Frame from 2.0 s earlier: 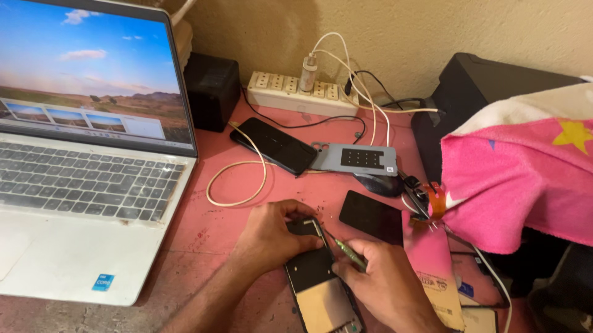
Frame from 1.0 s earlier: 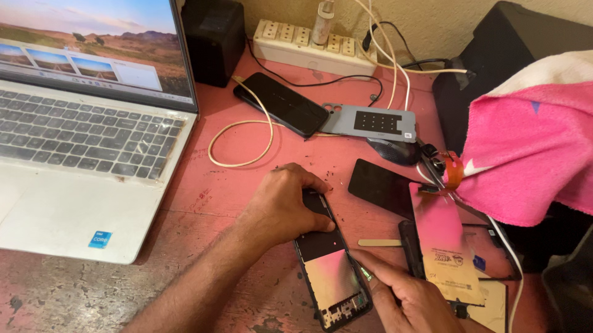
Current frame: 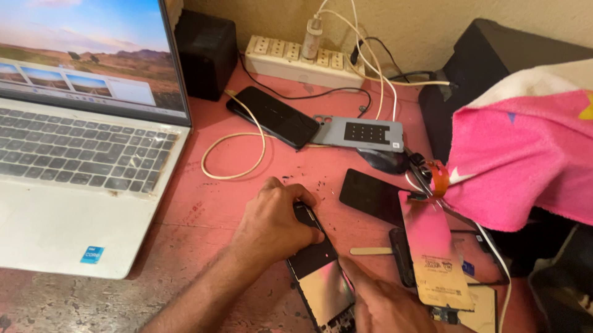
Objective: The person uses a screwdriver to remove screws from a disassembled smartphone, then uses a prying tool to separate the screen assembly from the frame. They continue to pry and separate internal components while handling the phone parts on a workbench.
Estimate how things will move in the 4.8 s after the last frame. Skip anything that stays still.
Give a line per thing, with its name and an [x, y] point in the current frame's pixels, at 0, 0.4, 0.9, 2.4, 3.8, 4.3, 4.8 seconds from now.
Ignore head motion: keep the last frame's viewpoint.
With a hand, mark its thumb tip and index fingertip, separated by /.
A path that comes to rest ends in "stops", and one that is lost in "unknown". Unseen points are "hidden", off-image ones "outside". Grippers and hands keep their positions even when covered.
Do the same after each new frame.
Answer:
green precision screwdriver: [379, 285] [388, 274] [424, 268] [417, 288] [424, 289] [425, 288] [411, 284]
left hand: [319, 240]/[313, 204] [319, 237]/[311, 201] [319, 235]/[306, 196] [318, 231]/[302, 196] stops
right hand: [361, 293]/[347, 249] [393, 283]/[380, 254] [377, 265]/[374, 251] [374, 289]/[377, 284] [386, 287]/[394, 282] [383, 287]/[390, 282] [373, 285]/[383, 280]

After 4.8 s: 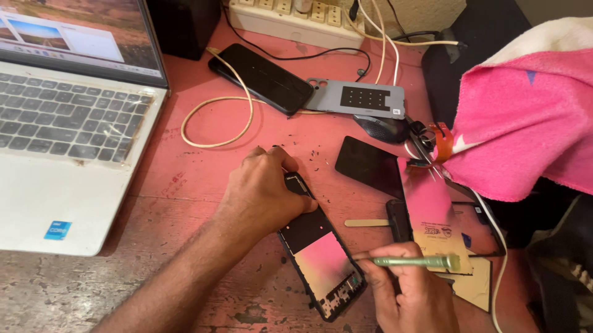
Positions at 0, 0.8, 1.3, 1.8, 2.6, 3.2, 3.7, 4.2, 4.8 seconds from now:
green precision screwdriver: [409, 262] [426, 268] [423, 270] [413, 260] [417, 242] [418, 248] [411, 245] [404, 236] [402, 231]
left hand: [312, 210]/[290, 171] [312, 207]/[290, 169] [310, 209]/[290, 171] [311, 208]/[290, 172] [311, 206]/[290, 170] [312, 206]/[292, 170] [305, 200]/[286, 171] [293, 173]/[279, 176] [288, 184]/[279, 176]
right hand: [368, 263]/[379, 258] [376, 269]/[385, 262] [376, 272]/[386, 265] [369, 264]/[383, 258] [372, 256]/[382, 249] [375, 259]/[385, 252] [365, 251]/[380, 242] [358, 243]/[370, 239] [355, 242]/[366, 234]

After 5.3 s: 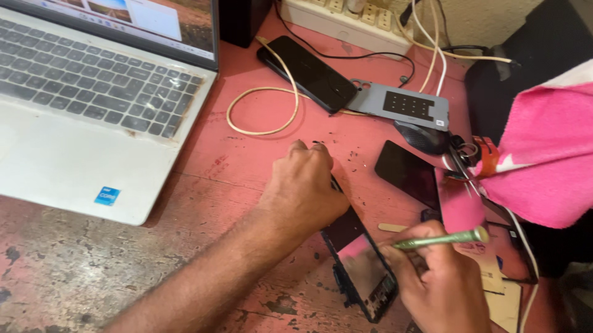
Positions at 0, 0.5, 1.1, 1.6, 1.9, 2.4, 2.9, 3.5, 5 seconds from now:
green precision screwdriver: [434, 240] [411, 199] [388, 174] [384, 163] [431, 238] [380, 163] [448, 273] [380, 161] [439, 305]
left hand: [324, 184]/[318, 173] [321, 177]/[315, 168] [323, 180]/[319, 171] [328, 185]/[319, 170] [321, 183]/[314, 170] [324, 185]/[316, 171] [319, 181]/[316, 170] [324, 183]/[319, 170] [352, 229]/[322, 167]
right hand: [381, 244]/[401, 235] [370, 217]/[386, 210] [353, 194]/[368, 183] [350, 182]/[362, 172] [383, 247]/[398, 239] [348, 187]/[361, 173] [400, 278]/[412, 271] [353, 184]/[365, 169] [390, 285]/[416, 286]

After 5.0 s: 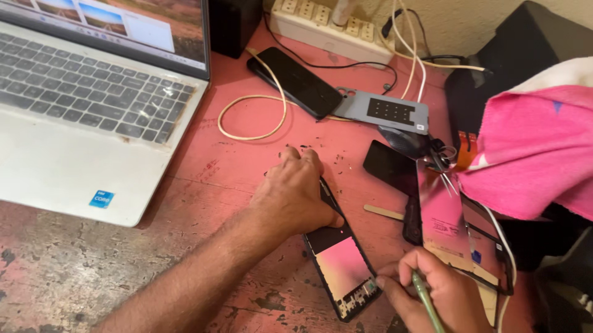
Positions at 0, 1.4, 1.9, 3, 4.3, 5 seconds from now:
green precision screwdriver: [424, 298] [390, 241] [388, 232] [393, 215] [362, 195] [347, 195]
left hand: [339, 227]/[310, 168] [334, 224]/[310, 172] [323, 224]/[305, 173] [326, 221]/[305, 172] [327, 228]/[312, 178] [327, 227]/[311, 176]
right hand: [378, 281]/[403, 281] [357, 240]/[376, 232] [356, 228]/[372, 221] [347, 214]/[366, 207] [335, 181]/[351, 180] [337, 172]/[350, 178]

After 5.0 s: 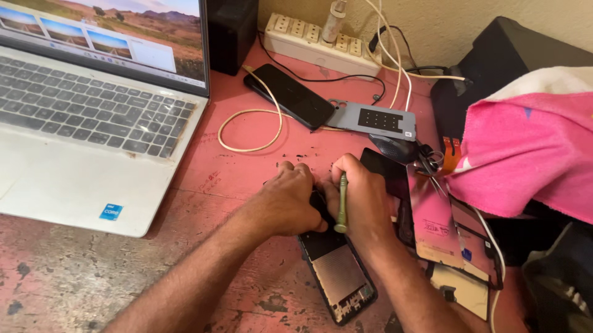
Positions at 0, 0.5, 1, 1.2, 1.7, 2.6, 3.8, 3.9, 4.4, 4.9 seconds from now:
disassembled black smartphone frame: [333, 253] [353, 215] [334, 223] [348, 222] [335, 231] [320, 237] [321, 241] stops
green precision screwdriver: [342, 199] [456, 248] [454, 226] [443, 238] [412, 245] [421, 294] [418, 280] [411, 267] [403, 258] [410, 266]
left hand: [324, 229]/[307, 182] [314, 160]/[311, 164] [354, 225]/[362, 198] [343, 223]/[359, 193] [335, 185]/[343, 169] [305, 193]/[311, 175] [307, 208]/[305, 173] [305, 208]/[304, 175] stops
right hand: [331, 178]/[343, 183] [393, 219]/[421, 225] [404, 187]/[423, 197] [389, 201]/[415, 206] [362, 213]/[386, 220] [375, 287]/[375, 273] [371, 284]/[372, 275] [374, 280]/[376, 273] [366, 271]/[369, 265] [366, 273]/[368, 265]

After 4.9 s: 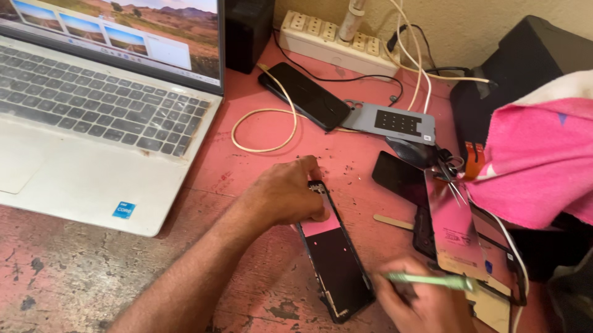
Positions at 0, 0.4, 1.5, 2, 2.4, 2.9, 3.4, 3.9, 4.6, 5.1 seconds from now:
green precision screwdriver: [424, 279] [407, 259] [411, 256] [419, 266] [407, 255] [438, 272] [416, 305] [428, 297] [428, 291] [409, 281]
right hand: [378, 284]/[379, 276] [367, 265]/[368, 255] [370, 263]/[373, 255] [375, 266]/[375, 258] [366, 256]/[367, 247] [395, 277]/[394, 269] [378, 286]/[396, 284] [375, 281]/[395, 272] [366, 262]/[387, 259] [366, 262]/[383, 259]

